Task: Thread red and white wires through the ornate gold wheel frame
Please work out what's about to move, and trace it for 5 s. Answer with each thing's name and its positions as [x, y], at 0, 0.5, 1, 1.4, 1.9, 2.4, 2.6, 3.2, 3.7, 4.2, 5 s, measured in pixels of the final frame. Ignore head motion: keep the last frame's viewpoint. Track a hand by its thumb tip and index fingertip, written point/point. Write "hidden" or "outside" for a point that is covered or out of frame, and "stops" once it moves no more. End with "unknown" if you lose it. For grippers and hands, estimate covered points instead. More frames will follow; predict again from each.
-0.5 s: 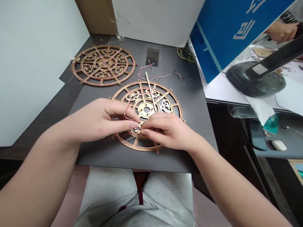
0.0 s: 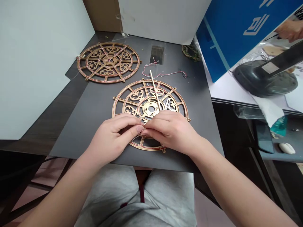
left hand: [141, 126]/[143, 128] [138, 128]/[141, 129] [138, 130]/[141, 131] [139, 129]/[141, 132] [139, 128]/[141, 132] [138, 129]/[140, 132] [139, 129]/[139, 133] [138, 127]/[139, 130] [139, 129]/[141, 130] [138, 126]/[139, 129] [138, 128]/[139, 131]
right hand: [144, 131]/[146, 129] [151, 131]/[147, 135] [149, 132]/[146, 137] [149, 132]/[150, 139] [149, 132]/[146, 138] [149, 133]/[144, 137] [149, 133]/[144, 137] [149, 130]/[145, 134] [146, 132]/[146, 137] [147, 129]/[144, 133] [148, 133]/[149, 139]

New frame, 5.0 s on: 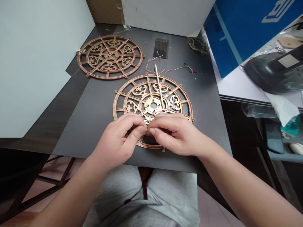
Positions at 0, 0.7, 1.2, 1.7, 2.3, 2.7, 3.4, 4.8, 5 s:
red and white wires: [148, 127] [147, 125] [150, 121] [150, 125] [150, 124] [148, 123] [145, 125] stops
left hand: [142, 127]/[143, 130] [143, 126]/[143, 127] [144, 123]/[146, 122] [150, 132]/[152, 131] [149, 125]/[149, 127] [148, 124]/[147, 125] [141, 141]/[143, 119] [144, 143]/[144, 119] [144, 144]/[144, 120]
right hand: [153, 133]/[155, 139] [153, 130]/[152, 130] [156, 127]/[155, 128] [155, 125]/[157, 127] [151, 130]/[152, 130] [146, 130]/[148, 131] [147, 128]/[149, 130] [146, 130]/[148, 134] [147, 130]/[148, 134]

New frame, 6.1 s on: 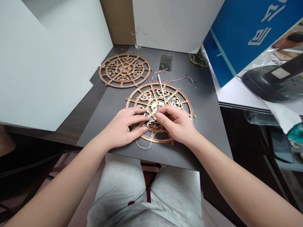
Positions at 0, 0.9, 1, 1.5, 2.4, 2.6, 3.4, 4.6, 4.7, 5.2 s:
red and white wires: [152, 120] [148, 120] [148, 121] [149, 123] [151, 119] [152, 118] [146, 116] [142, 114] [142, 113] [145, 115]
left hand: [148, 130]/[151, 120] [147, 125]/[150, 123] [147, 129]/[151, 122] [147, 137]/[149, 123] [146, 127]/[149, 122] [147, 125]/[148, 124] [144, 118]/[144, 118] [143, 116]/[143, 118] [142, 115]/[143, 117] [102, 125]/[106, 130]
right hand: [155, 115]/[157, 118] [147, 121]/[147, 123] [149, 120]/[149, 123] [151, 123]/[152, 125] [154, 114]/[155, 116] [153, 114]/[154, 116] [149, 116]/[148, 112] [145, 116]/[144, 116] [146, 116]/[145, 116] [147, 116]/[146, 117]

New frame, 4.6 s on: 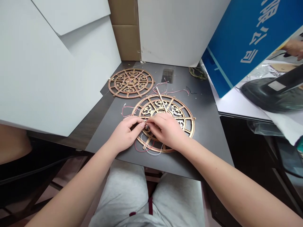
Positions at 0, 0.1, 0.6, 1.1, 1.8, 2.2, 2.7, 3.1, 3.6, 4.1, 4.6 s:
left hand: [146, 124]/[146, 126] [146, 124]/[147, 125] [111, 132]/[113, 136] [95, 189]/[95, 182] [150, 120]/[150, 120] [147, 119]/[146, 121] [147, 123]/[145, 123] stops

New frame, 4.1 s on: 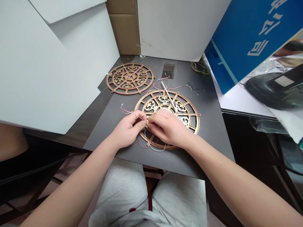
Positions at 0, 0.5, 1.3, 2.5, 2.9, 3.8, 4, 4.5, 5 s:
left hand: [147, 121]/[145, 123] [148, 121]/[146, 122] [148, 120]/[145, 121] [148, 119]/[145, 120] [149, 117]/[146, 118] [148, 117]/[146, 117] stops
right hand: [149, 126]/[150, 127] [150, 124]/[151, 125] [150, 123]/[152, 125] [152, 123]/[154, 127] [151, 121]/[153, 126] [152, 120]/[152, 122] [152, 120]/[153, 124] [152, 120]/[155, 125] [154, 121]/[147, 117]

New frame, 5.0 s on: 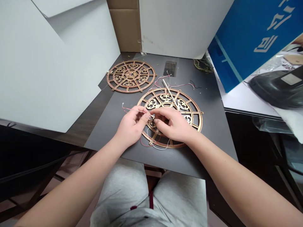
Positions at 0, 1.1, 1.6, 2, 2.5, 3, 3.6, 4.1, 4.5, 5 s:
red and white wires: [151, 115] [148, 119] [150, 120] [150, 120] [150, 120] [149, 123] [150, 121] [150, 121] [150, 120] [151, 117]
left hand: [150, 115]/[148, 114] [149, 132]/[147, 117] [148, 132]/[149, 122] [148, 132]/[150, 122] [149, 133]/[150, 122] [149, 132]/[150, 123] [149, 133]/[150, 122] [150, 133]/[150, 124] [150, 133]/[149, 125] [150, 134]/[150, 122]
right hand: [156, 120]/[149, 115] [151, 120]/[151, 123] [151, 121]/[153, 126] [152, 122]/[153, 126] [152, 120]/[152, 125] [149, 124]/[149, 124] [150, 121]/[147, 124] [150, 120]/[146, 124] [151, 120]/[146, 121] [151, 110]/[150, 113]

